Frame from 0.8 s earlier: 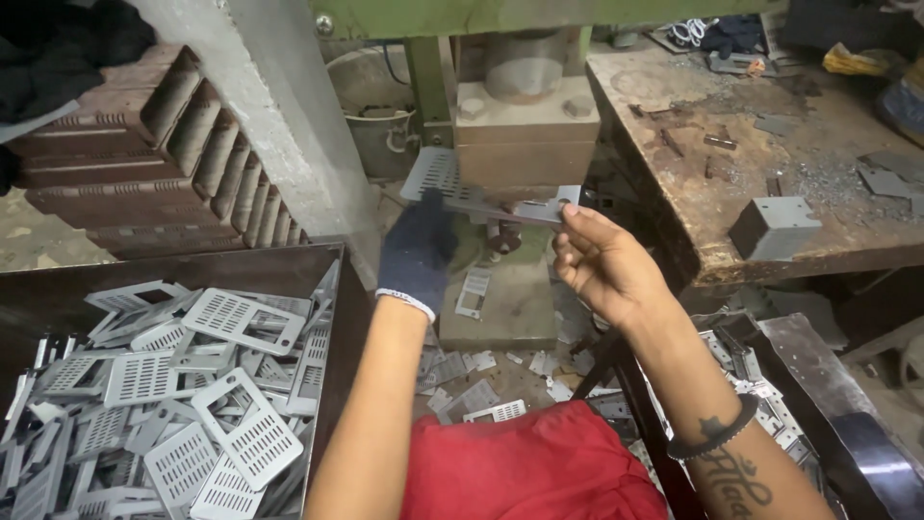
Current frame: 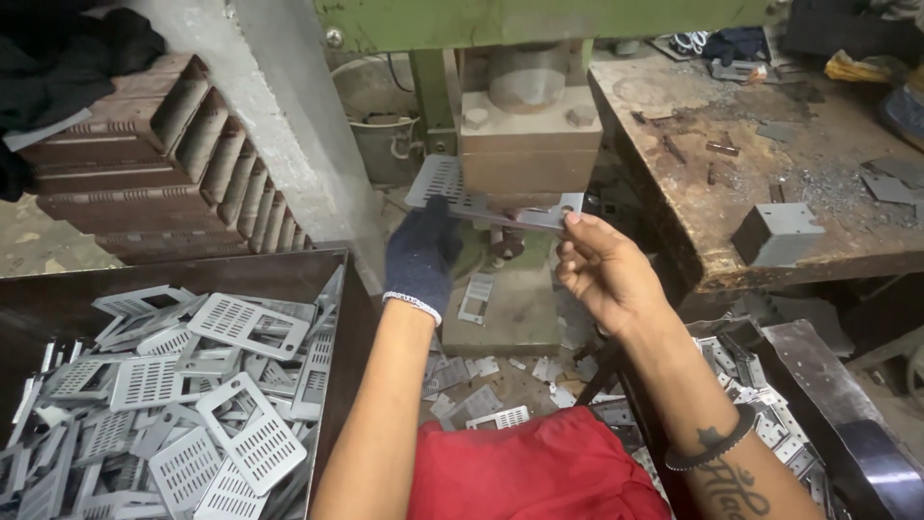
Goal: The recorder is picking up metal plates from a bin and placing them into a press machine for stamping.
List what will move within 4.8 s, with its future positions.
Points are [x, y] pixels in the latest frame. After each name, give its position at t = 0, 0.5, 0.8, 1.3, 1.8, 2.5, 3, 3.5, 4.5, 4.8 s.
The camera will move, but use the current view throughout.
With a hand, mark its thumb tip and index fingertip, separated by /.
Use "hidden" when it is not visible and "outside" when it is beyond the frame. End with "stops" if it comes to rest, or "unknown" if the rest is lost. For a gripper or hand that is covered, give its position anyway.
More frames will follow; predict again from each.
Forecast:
long slotted metal plate: [488, 207] [502, 207] [502, 214] [490, 197] [466, 205] [448, 367] [462, 384] [480, 406] [497, 331] [503, 343]
small square metal plate: [788, 218] [788, 218] [788, 218] [788, 218] [788, 218] [788, 218] [812, 215] [645, 252] [806, 219] [803, 221]
left hand: [436, 203]/[439, 208] [447, 205]/[454, 207] [448, 199]/[458, 211] [439, 224]/[440, 203] [425, 199]/[438, 193] [395, 318]/[412, 308] unknown
right hand: [573, 219]/[573, 223] [587, 219]/[586, 228] [587, 228]/[585, 229] [561, 224]/[562, 232] [584, 250]/[579, 258] [769, 228]/[849, 211] [779, 233]/[847, 216] [641, 290]/[685, 248] [748, 229]/[825, 205] [767, 239]/[842, 224]

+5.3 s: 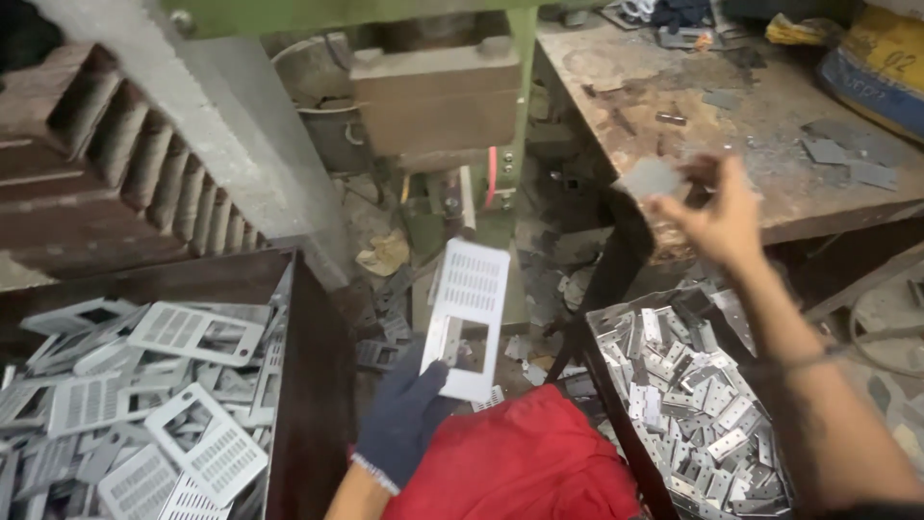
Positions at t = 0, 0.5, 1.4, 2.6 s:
long slotted metal plate: [468, 318] [475, 288] stops
small square metal plate: [650, 179] [469, 330] stops
left hand: [438, 368]/[442, 340] [448, 346]/[459, 312] [455, 346]/[464, 321] [454, 347]/[464, 323]
right hand: [653, 209]/[695, 170] [498, 361]/[502, 289] [517, 295]/[510, 285] [515, 296]/[508, 288]

